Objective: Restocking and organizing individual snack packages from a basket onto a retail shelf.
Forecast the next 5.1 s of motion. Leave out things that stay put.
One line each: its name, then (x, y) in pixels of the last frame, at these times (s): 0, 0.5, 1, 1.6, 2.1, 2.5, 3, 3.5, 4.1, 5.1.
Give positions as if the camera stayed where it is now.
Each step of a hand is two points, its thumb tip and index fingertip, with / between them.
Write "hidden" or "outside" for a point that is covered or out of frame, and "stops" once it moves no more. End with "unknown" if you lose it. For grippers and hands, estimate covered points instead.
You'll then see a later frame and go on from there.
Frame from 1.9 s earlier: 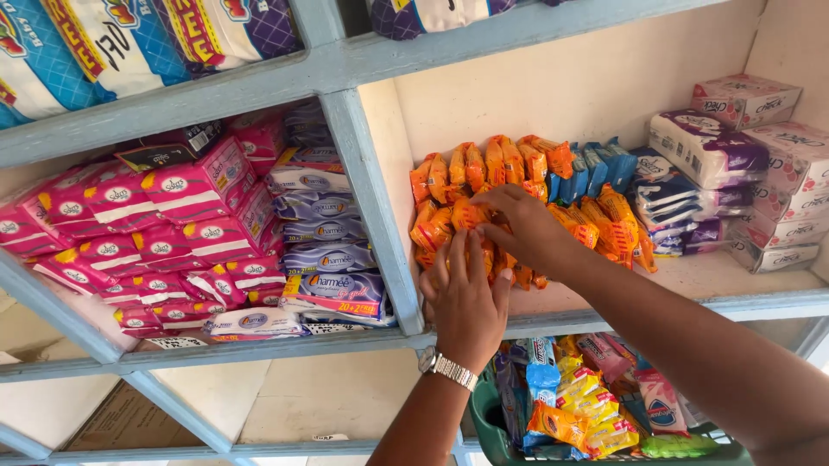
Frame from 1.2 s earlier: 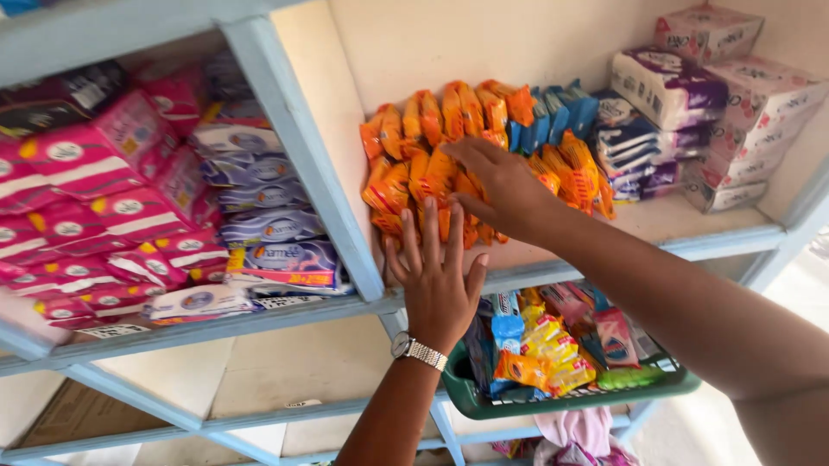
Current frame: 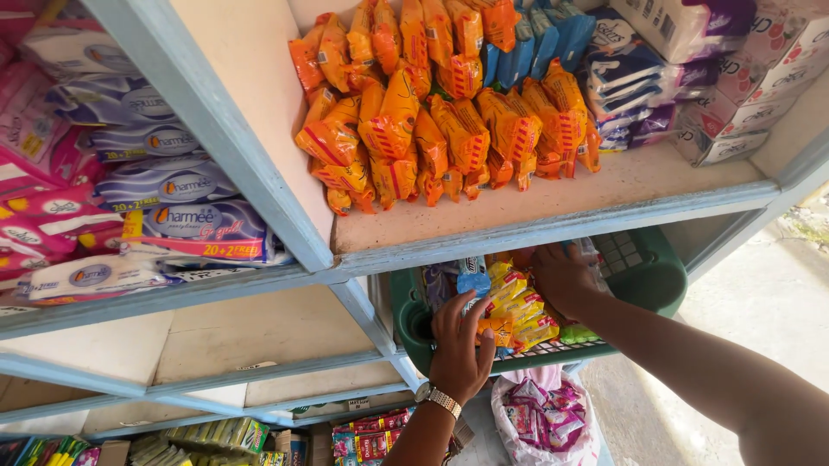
orange snack packet pair: hidden hidden hidden (538, 271) (537, 324) (521, 352) (527, 340) (521, 357) (522, 347) (470, 116)
left hand: (488, 330)/(485, 299) (495, 329)/(488, 304) (496, 329)/(491, 303) (506, 332)/(487, 293) (516, 356)/(504, 326) (508, 362)/(501, 331) (505, 359)/(492, 326) (484, 348)/(470, 318) (516, 391)/(488, 325) (471, 180)/(410, 74)
right hand: (546, 284)/(538, 260) (539, 277)/(525, 247) (532, 273)/(525, 257) (547, 275)/(542, 266) (513, 360)/(514, 342) (544, 364)/(537, 333) (557, 355)/(552, 304) (558, 363)/(542, 328) (539, 383)/(545, 338) (493, 167)/(496, 95)

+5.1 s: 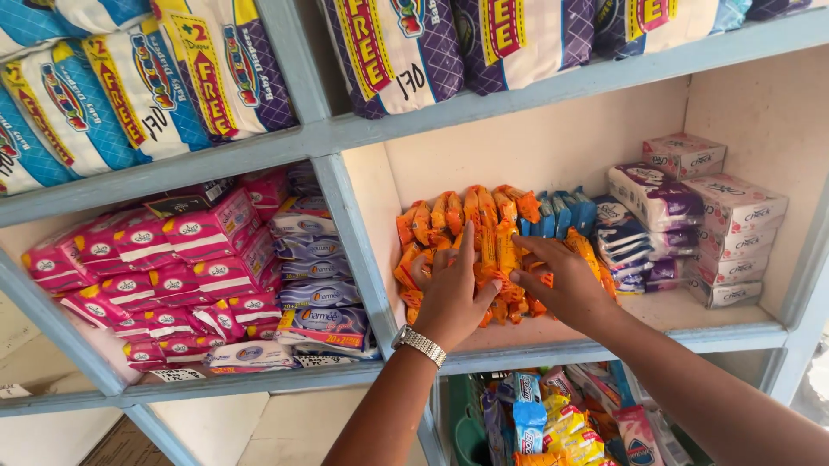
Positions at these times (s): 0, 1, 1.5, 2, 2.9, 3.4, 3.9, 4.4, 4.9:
left hand: (500, 285)/(464, 224) (452, 260)/(454, 255) (485, 264)/(488, 238) (486, 270)/(484, 237) unknown
right hand: (514, 277)/(515, 236) (489, 267)/(501, 233) (493, 263)/(502, 230) (498, 267)/(505, 225) (601, 383)/(594, 362) (584, 325)/(578, 297) (616, 347)/(613, 318) (596, 331)/(596, 304) (600, 365)/(598, 341)

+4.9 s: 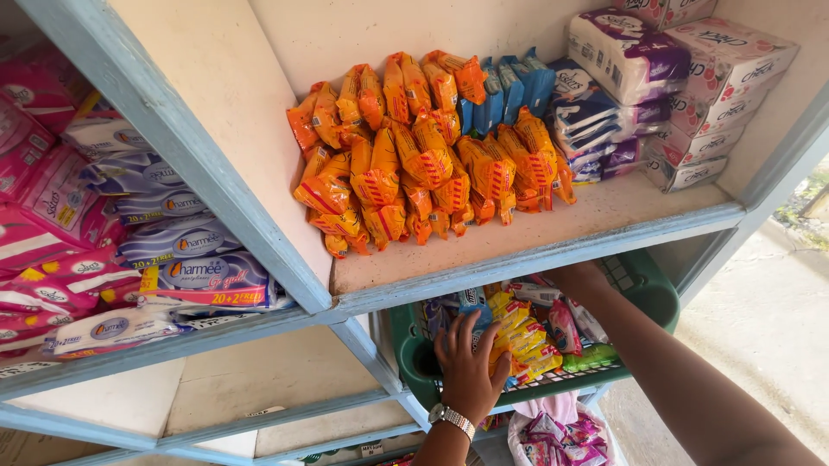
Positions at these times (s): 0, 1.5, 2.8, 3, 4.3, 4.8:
orange snack packet pair: hidden (479, 376) (501, 390) (500, 381) (525, 258) (596, 94)
left hand: (507, 354)/(496, 323) (437, 363)/(435, 330) (469, 371)/(475, 351) (470, 366)/(473, 355) (549, 328)/(496, 252) (640, 195)/(553, 91)
right hand: (541, 267)/(539, 242) (516, 421)/(503, 384) (530, 402)/(527, 381) (532, 404)/(526, 372) (550, 312)/(561, 240) (615, 178)/(648, 69)

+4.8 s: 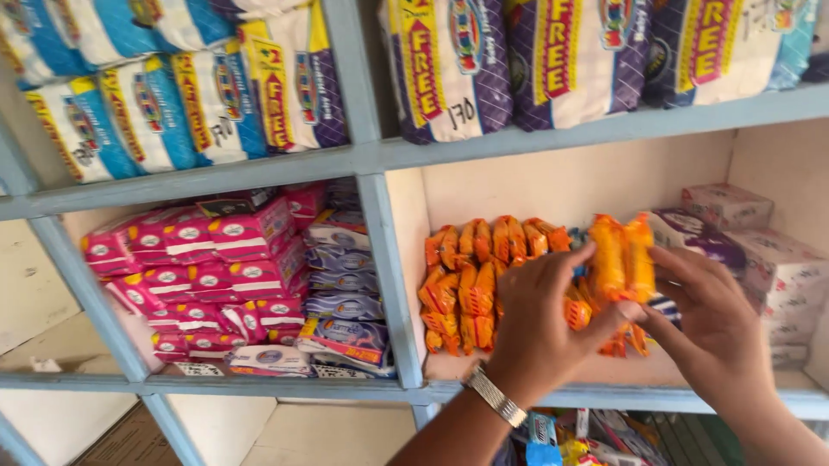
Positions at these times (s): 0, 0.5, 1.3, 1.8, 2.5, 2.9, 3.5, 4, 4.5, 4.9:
orange snack packet pair: (622, 259) (560, 290) (549, 288) stops
left hand: (635, 312)/(587, 251) (575, 301)/(545, 277) (561, 335)/(573, 302) outside/(539, 451) outside outside outside outside stops
right hand: (637, 310)/(652, 251) (581, 312)/(577, 277) (579, 327)/(585, 286) outside outside outside/(611, 446) (498, 395)/(494, 383) (517, 389)/(513, 381) (581, 407)/(575, 402) outside/(594, 436)

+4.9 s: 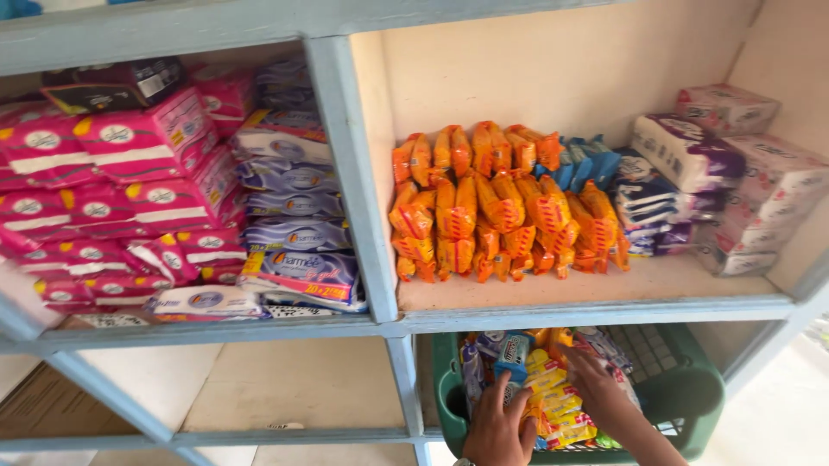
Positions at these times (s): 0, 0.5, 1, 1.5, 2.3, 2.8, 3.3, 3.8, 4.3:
orange snack packet pair: (560, 342) (555, 335) (580, 354) (598, 422) outside outside (586, 460) outside outside
left hand: (533, 425)/(526, 390) (529, 425)/(525, 393) (530, 423)/(526, 393) (533, 426)/(533, 387) outside (564, 455)/outside outside/(564, 434) (551, 455)/(541, 430) (563, 459)/(552, 450)
right hand: (579, 375)/(565, 347) (552, 352)/(570, 348) (595, 383)/(613, 353) outside/(596, 425) outside outside outside/(588, 419) outside/(574, 422) outside/(584, 417)

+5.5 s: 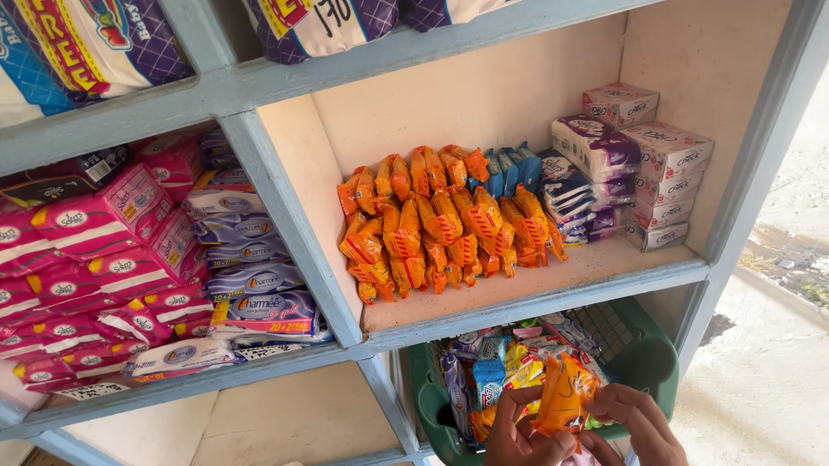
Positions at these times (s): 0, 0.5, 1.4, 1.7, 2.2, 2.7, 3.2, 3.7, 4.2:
orange snack packet pair: (565, 393) (563, 317) (516, 198) stops
left hand: (562, 431)/(542, 391) (568, 365)/(539, 314) (523, 220)/(507, 192) (522, 213)/(503, 197) (533, 241)/(514, 196) (530, 388)/(542, 364) (513, 397)/(487, 357) (513, 399)/(485, 359) (511, 398)/(488, 367)
right hand: (582, 432)/(590, 411) (587, 360)/(598, 317) (534, 225)/(541, 199) (536, 218)/(542, 195) (540, 229)/(551, 190) (558, 296)/(560, 261) (588, 349)/(586, 331) (578, 369)/(570, 354) (546, 370)/(539, 353)

